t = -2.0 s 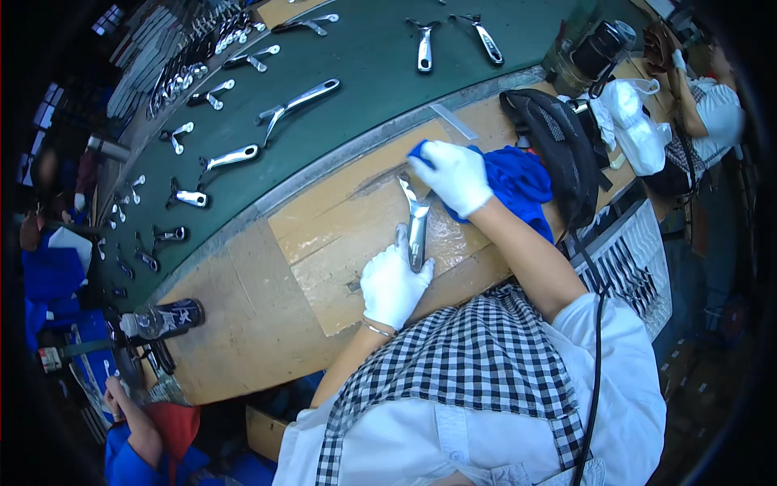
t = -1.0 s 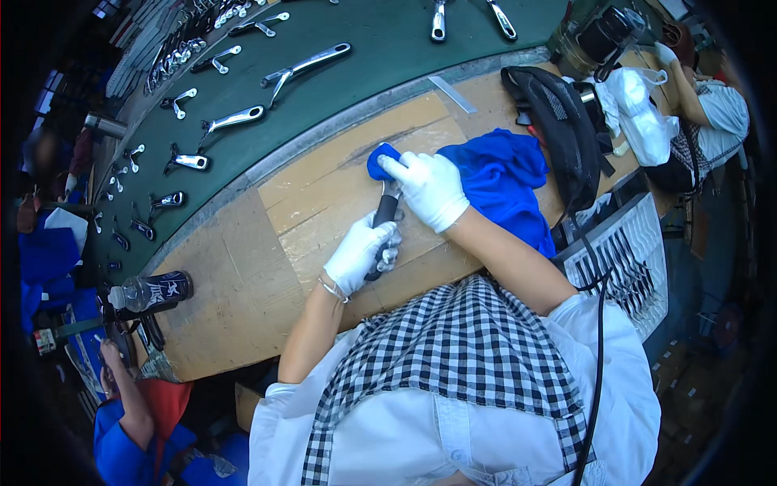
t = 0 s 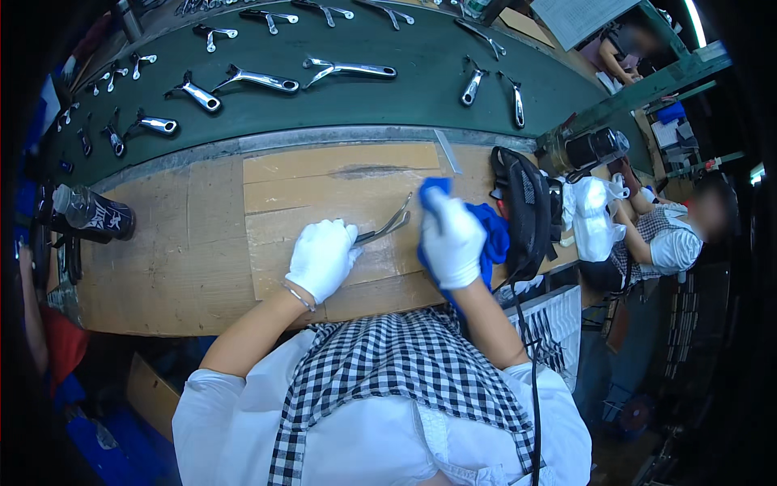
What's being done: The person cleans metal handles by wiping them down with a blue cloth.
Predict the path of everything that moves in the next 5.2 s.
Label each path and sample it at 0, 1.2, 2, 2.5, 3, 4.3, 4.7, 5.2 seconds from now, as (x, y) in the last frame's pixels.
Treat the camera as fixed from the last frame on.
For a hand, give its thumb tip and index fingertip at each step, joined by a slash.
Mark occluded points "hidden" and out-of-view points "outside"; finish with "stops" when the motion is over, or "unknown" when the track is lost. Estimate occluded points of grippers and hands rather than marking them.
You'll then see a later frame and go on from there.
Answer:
blue cloth: (481, 233) (477, 246) (465, 234) (474, 243) (472, 245) (450, 244) stops
forked metal handle: (374, 233) (484, 103) stops
forked metal handle: (350, 69) (386, 227) (385, 221) (379, 238) (381, 240) (381, 238) (376, 237) (382, 233)
small red marker: (495, 203) (495, 203) (495, 203) (495, 203) (495, 203) (498, 207) (393, 210) (470, 192)
left hand: (360, 252)/(348, 243) (387, 255)/(387, 230) (376, 276)/(362, 235) (385, 221)/(369, 221) (386, 210)/(373, 212) (371, 249)/(364, 232) (378, 259)/(366, 230) (380, 265)/(368, 229)
right hand: (430, 219)/(423, 204) (437, 213)/(443, 203) (389, 164)/(401, 173) (406, 212)/(413, 204) (401, 211)/(410, 210) (497, 210)/(501, 206) (389, 215)/(390, 205) (472, 188)/(474, 174)

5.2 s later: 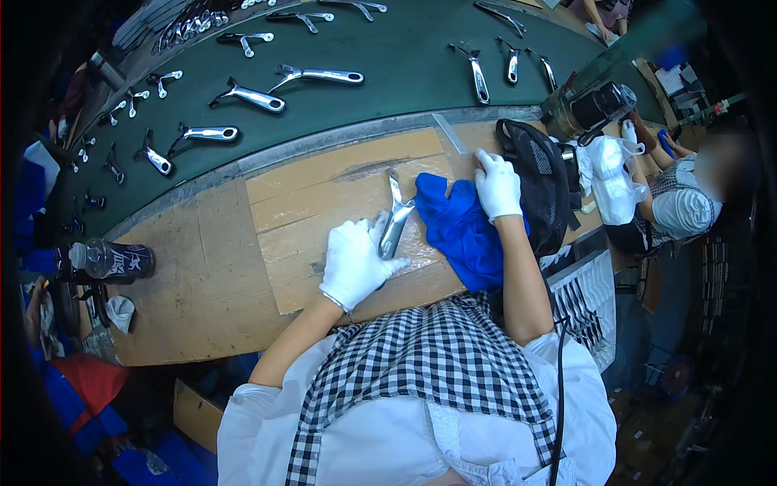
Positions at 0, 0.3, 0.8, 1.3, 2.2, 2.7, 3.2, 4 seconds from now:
blue cloth: (459, 228) (459, 228) (459, 228) (459, 228) (459, 228) (459, 228) (459, 228) (490, 245)
forked metal handle: (395, 225) (386, 193) (511, 285) (539, 380) hidden hidden hidden hidden
forked metal handle: (321, 75) (321, 75) (321, 75) (321, 75) (321, 75) (321, 75) (321, 75) (359, 70)
left hand: (401, 255)/(383, 221) (387, 232)/(377, 202) (421, 224)/(429, 207) (373, 215)/(378, 207) (365, 223)/(370, 216) (341, 226)/(345, 216) (335, 176)/(339, 167) (387, 69)/(365, 59)
right hand: (482, 162)/(481, 148) (441, 206)/(444, 186) (503, 283)/(508, 276) (544, 364)/(543, 371) (525, 345)/(520, 356) (488, 325)/(487, 331) (635, 256)/(633, 250) (404, 232)/(423, 198)

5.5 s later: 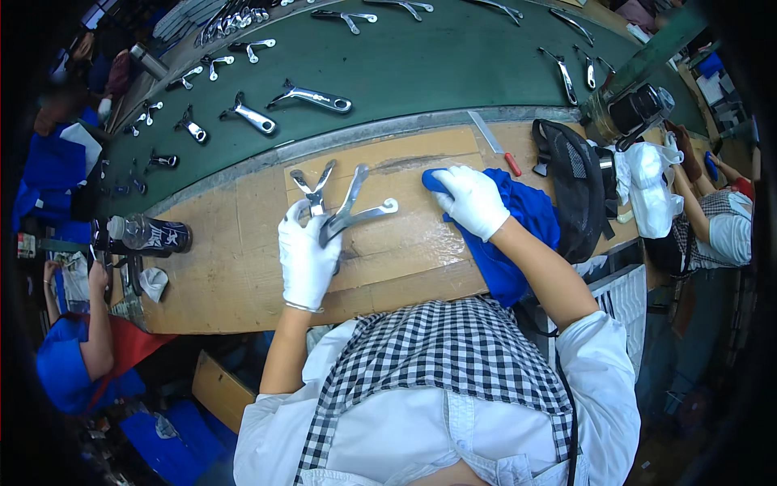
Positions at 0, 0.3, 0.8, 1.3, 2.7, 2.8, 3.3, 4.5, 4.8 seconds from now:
blue cloth: (510, 231) (509, 246) (499, 243) (505, 227) (493, 230) (493, 230) (493, 230) (493, 230) (499, 243)
forked metal handle: (338, 221) (409, 212) (418, 229) (419, 226) (424, 213) (417, 196) (660, 271) hidden hidden
forked metal handle: (316, 97) (316, 97) (316, 97) (316, 97) (316, 97) (316, 97) (316, 97) (403, 212) (421, 211)
left hand: (344, 239)/(328, 220) (420, 223)/(403, 208) (394, 241)/(395, 229) (418, 270)/(405, 234) (423, 252)/(405, 234) (419, 244)/(399, 221) (434, 151)/(445, 116) (390, 243)/(392, 220) (370, 229)/(376, 215)
right hand: (441, 195)/(441, 181) (465, 214)/(469, 201) (452, 177)/(469, 165) (426, 162)/(443, 162) (515, 175)/(515, 165) (506, 179)/(510, 162) (672, 274)/(668, 271) (535, 209)/(532, 171) (464, 206)/(474, 178)

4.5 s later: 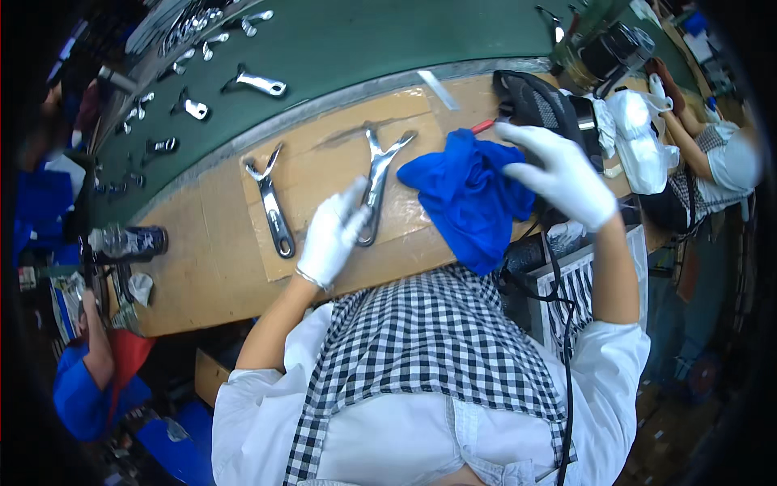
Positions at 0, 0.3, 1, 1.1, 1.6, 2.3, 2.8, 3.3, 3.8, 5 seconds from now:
blue cloth: (471, 194) (486, 208) (497, 177) (493, 178) (499, 178) (517, 179) (499, 175) (509, 180) (498, 199) (490, 203)
forked metal handle: (376, 185) (397, 181) (417, 183) (419, 177) (411, 175) (383, 184) (380, 183) (384, 181) (396, 185) (420, 31)
forked metal handle: (259, 83) (259, 83) (259, 83) (259, 83) (259, 83) (259, 83) (259, 83) (259, 83) (259, 83) (338, 61)
left hand: (366, 218)/(366, 194) (345, 206)/(350, 190) (428, 215)/(402, 179) (429, 216)/(401, 177) (423, 217)/(394, 176) (390, 193)/(404, 190) (393, 190)/(400, 194) (401, 193)/(400, 200) (395, 201)/(379, 195) (382, 70)/(365, 70)
right hand: (517, 169)/(511, 127) (442, 172)/(450, 140) (391, 127)/(402, 125) (390, 119)/(403, 117) (402, 118)/(413, 118) (442, 151)/(435, 135) (400, 172)/(389, 162) (414, 164)/(409, 156) (420, 182)/(422, 169) (463, 151)/(459, 137)

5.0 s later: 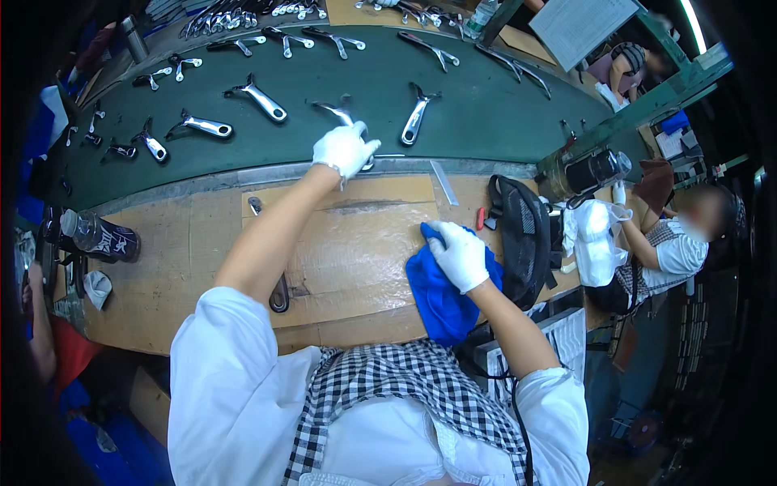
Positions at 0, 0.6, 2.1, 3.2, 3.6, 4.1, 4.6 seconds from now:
blue cloth: (447, 289) (442, 286) (457, 296) (470, 278) (469, 278) (458, 291) (449, 294)
forked metal handle: (351, 131) (382, 263) (373, 265) (349, 258) (353, 252) (366, 258) (369, 257)
left hand: (381, 146)/(365, 139) (375, 288)/(364, 255) (366, 309)/(363, 260) (370, 270)/(368, 270) (372, 270)/(364, 277) (367, 274)/(352, 264) (366, 275)/(353, 263)
right hand: (433, 240)/(433, 226) (431, 226)/(440, 219) (423, 259)/(436, 245) (399, 267)/(388, 253) (389, 259)/(385, 251) (398, 264)/(399, 251) (418, 246)/(409, 235)

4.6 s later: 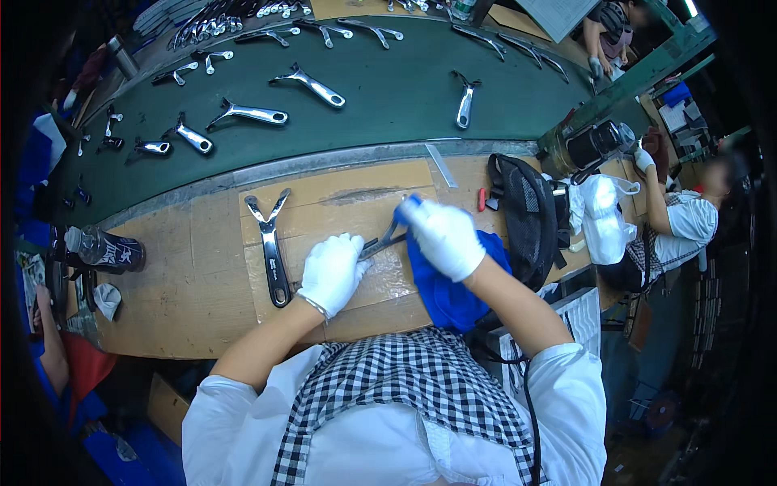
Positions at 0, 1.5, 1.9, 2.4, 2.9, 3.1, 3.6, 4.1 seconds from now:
blue cloth: (455, 277) (458, 278) (446, 273) (455, 260) (466, 275) (468, 269) (464, 259) (458, 265)
forked metal handle: (374, 245) (419, 91) stops
forked metal handle: (316, 86) (387, 248) (388, 242) (397, 244) (396, 234) (386, 239) (371, 247) (371, 247)
left hand: (370, 263)/(356, 252) (370, 262)/(369, 233) (399, 277)/(379, 239) (396, 274)/(380, 236) (395, 268)/(383, 222) (384, 260)/(379, 234) (373, 254)/(378, 259) (375, 254)/(373, 259)
right hand: (420, 230)/(410, 219) (436, 232)/(432, 218) (411, 214)/(421, 202) (377, 177)/(386, 178) (418, 242)/(424, 226) (423, 237)/(420, 225) (380, 222)/(374, 213) (382, 232)/(381, 224)

